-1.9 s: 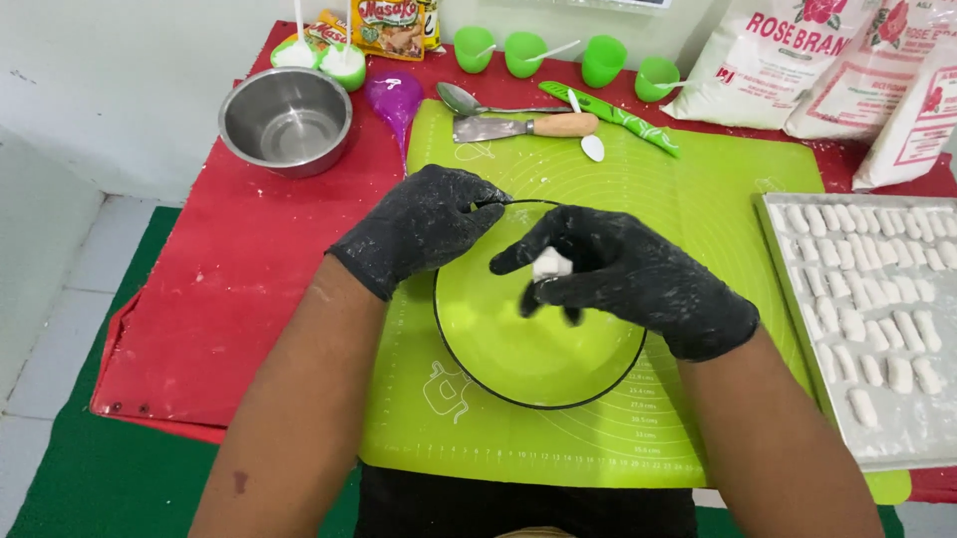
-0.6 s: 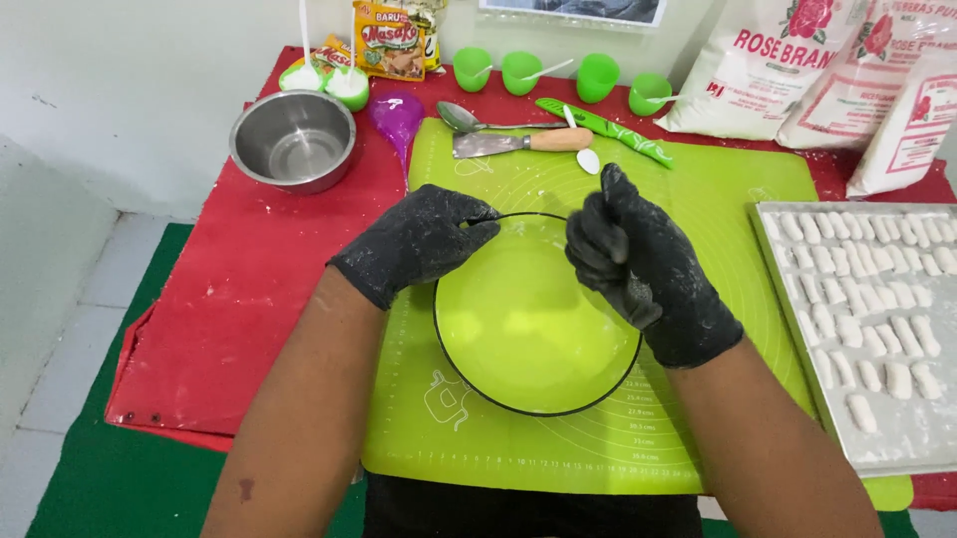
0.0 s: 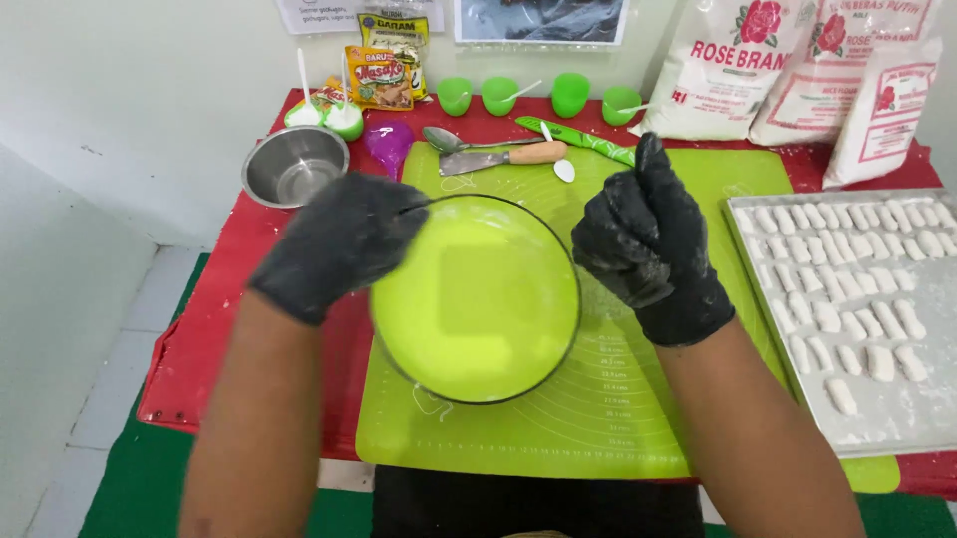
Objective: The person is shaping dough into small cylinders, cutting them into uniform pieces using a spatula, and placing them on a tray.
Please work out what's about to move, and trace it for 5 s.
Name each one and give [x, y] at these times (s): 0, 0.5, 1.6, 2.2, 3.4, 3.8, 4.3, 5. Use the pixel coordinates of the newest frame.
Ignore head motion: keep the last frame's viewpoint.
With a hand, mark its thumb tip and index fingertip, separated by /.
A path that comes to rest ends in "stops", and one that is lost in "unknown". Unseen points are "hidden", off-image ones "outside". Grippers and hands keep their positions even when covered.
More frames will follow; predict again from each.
lime green plate with black rim: [474, 299] [249, 357] [232, 345] stops
white piece of dough: hidden [569, 229] [560, 279] hidden hidden [538, 254] [556, 309] [539, 280]
left hand: [418, 226]/[418, 210] [178, 302]/[180, 291] [445, 395]/[472, 329] [541, 222]/[540, 197] [479, 177]/[485, 147] [453, 166]/[450, 127] [473, 179]/[469, 126] [457, 166]/[452, 120]
right hand: [650, 138]/[651, 233] [544, 239]/[535, 235] [539, 304]/[534, 256] [572, 298]/[551, 274] [501, 298]/[499, 228] [503, 189]/[470, 103] [566, 389]/[553, 309] [488, 255]/[477, 191]

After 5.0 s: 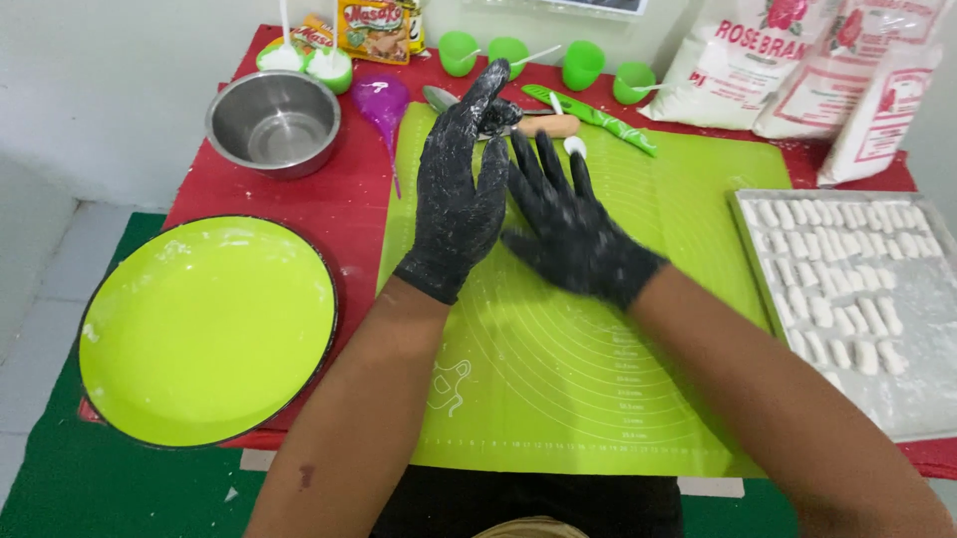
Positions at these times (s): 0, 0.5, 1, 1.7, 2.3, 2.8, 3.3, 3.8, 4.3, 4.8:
white piece of dough: [569, 267] [554, 246] [602, 280] [586, 259] [584, 260] [579, 261] [580, 260] [576, 261] [584, 260] [585, 263]
left hand: [496, 133]/[497, 76] [483, 131]/[486, 74] [513, 143]/[522, 89] [521, 149]/[538, 106] [521, 150]/[541, 109] [522, 152]/[542, 115] [522, 151]/[541, 117] [523, 150]/[541, 108] [525, 150]/[544, 124] [516, 129]/[574, 114]
right hand: [503, 235]/[499, 164] [523, 248]/[521, 173] [645, 306]/[646, 238] [597, 251]/[573, 230] [590, 266]/[583, 252] [585, 257]/[588, 253] [596, 250]/[597, 245] [565, 261]/[592, 251] [622, 242]/[617, 241] [565, 342]/[535, 297]

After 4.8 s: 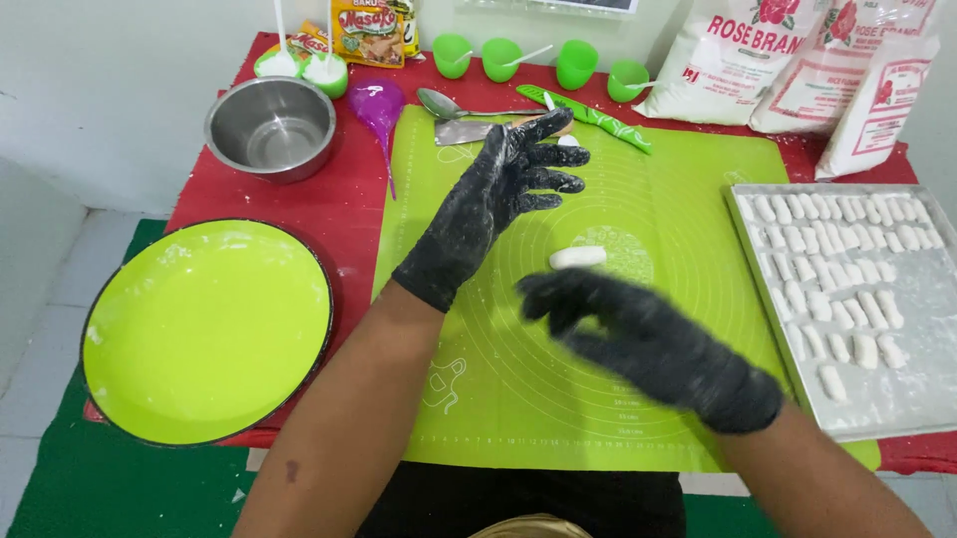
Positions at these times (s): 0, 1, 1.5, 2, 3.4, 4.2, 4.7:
white piece of dough: [577, 257] [577, 257] [577, 257] [563, 268] [562, 277] hidden hidden
left hand: [502, 129]/[562, 113] [450, 110]/[478, 78] [461, 114]/[493, 83] [473, 121]/[495, 86] [445, 118]/[462, 72] [442, 119]/[453, 71] [440, 120]/[453, 72]
right hand: [553, 338]/[523, 295] [482, 415]/[449, 392] [567, 329]/[559, 325] [592, 294]/[558, 268] [569, 344]/[555, 267] [489, 236]/[467, 181] [522, 282]/[502, 218]

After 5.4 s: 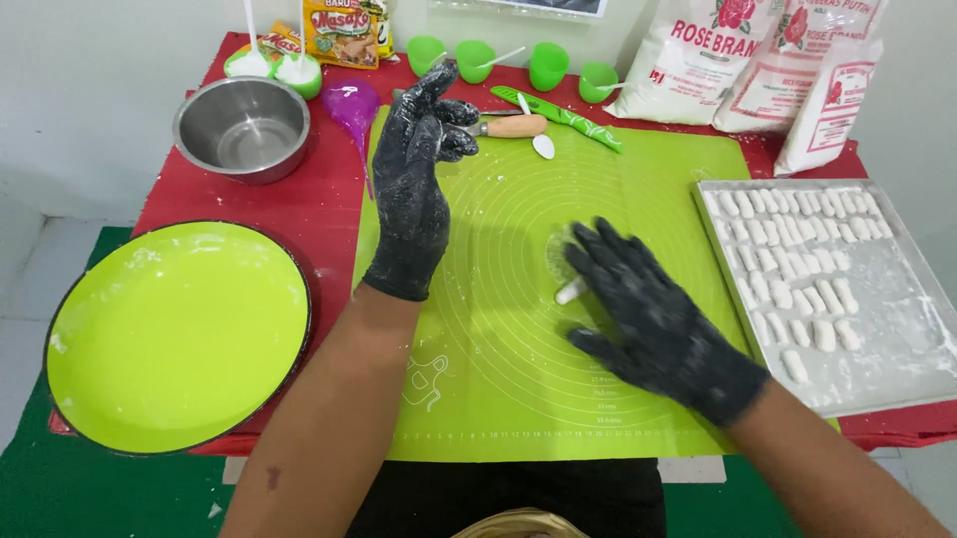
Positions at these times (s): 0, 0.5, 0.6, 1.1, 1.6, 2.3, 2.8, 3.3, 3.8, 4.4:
white piece of dough: [579, 287] [527, 238] [530, 239] [581, 280] [587, 318] [538, 244] [585, 282] [553, 258] [531, 240] [585, 282]
left hand: [431, 119]/[443, 71] [424, 116]/[435, 73] [418, 115]/[424, 71] [423, 117]/[437, 71] [433, 120]/[445, 78] [411, 113]/[426, 67] [434, 119]/[447, 75] [427, 117]/[443, 73] [410, 115]/[411, 74] [419, 117]/[432, 68]
right hand: [567, 330]/[567, 251] [451, 170]/[424, 122] [473, 187]/[452, 127] [606, 386]/[577, 307] [558, 322]/[554, 246] [472, 178]/[451, 112] [618, 393]/[592, 314] [516, 293]/[498, 222] [470, 136]/[466, 107] [612, 396]/[584, 315]

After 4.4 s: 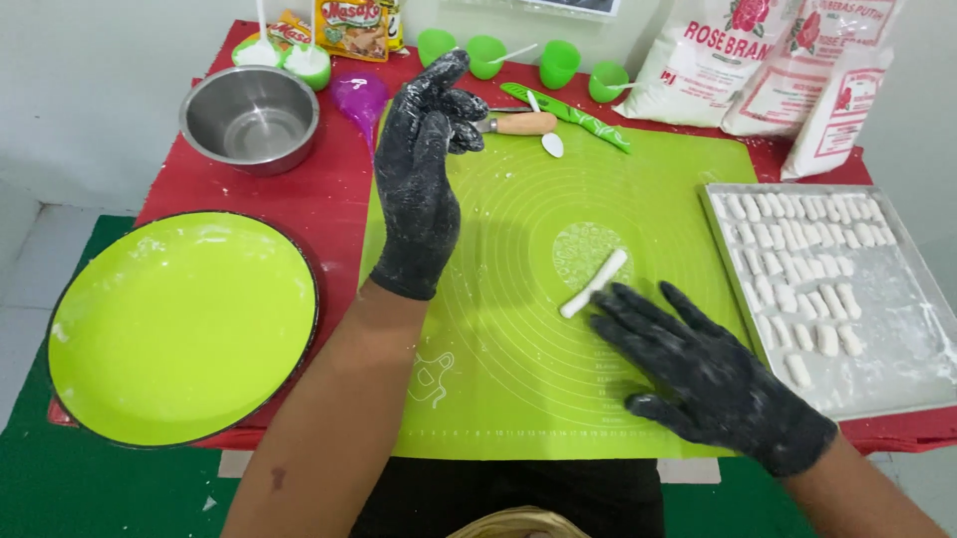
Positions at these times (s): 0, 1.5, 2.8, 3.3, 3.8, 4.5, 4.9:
white piece of dough: [595, 284] [581, 265] [550, 253] stops
metal spatula with wooden handle: [490, 124] [490, 124] [490, 124] [490, 124] [490, 124] [717, 74] [760, 150]
left hand: [438, 114]/[451, 64] [435, 111]/[453, 64] [426, 114]/[435, 67] [461, 119]/[472, 74] [517, 184]/[515, 149] [543, 173]/[555, 164] [527, 209]/[530, 172]
right hand: [622, 398]/[595, 317] [576, 369]/[551, 286] [469, 142]/[448, 78] [587, 232]/[570, 194] [552, 143]/[548, 106] [704, 86]/[706, 72] [700, 123]/[707, 118]

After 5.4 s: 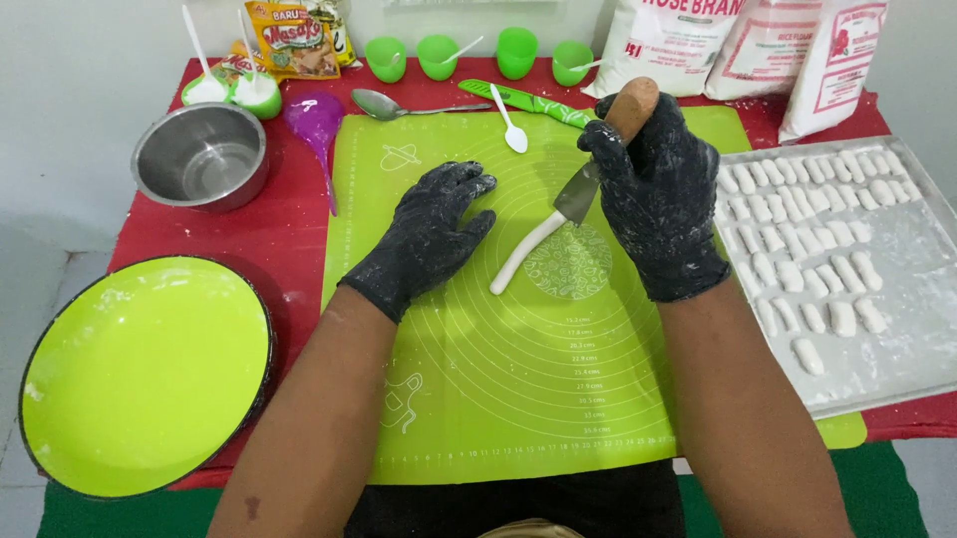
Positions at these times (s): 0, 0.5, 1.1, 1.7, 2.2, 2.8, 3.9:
metal spatula with wooden handle: [601, 158] [594, 164] [574, 190] [605, 134] [635, 116] [568, 226] [519, 242]
left hand: [489, 218]/[489, 182] [488, 219]/[488, 183] [487, 220]/[489, 182] [508, 204]/[523, 162] [474, 153]/[489, 158] [468, 155]/[482, 136] [461, 152]/[466, 134]
right hand: [596, 129]/[604, 124] [589, 132]/[601, 126] [558, 179]/[569, 164] [651, 95]/[631, 89] [697, 72]/[668, 72] [555, 182]/[556, 170] [499, 223]/[517, 212]

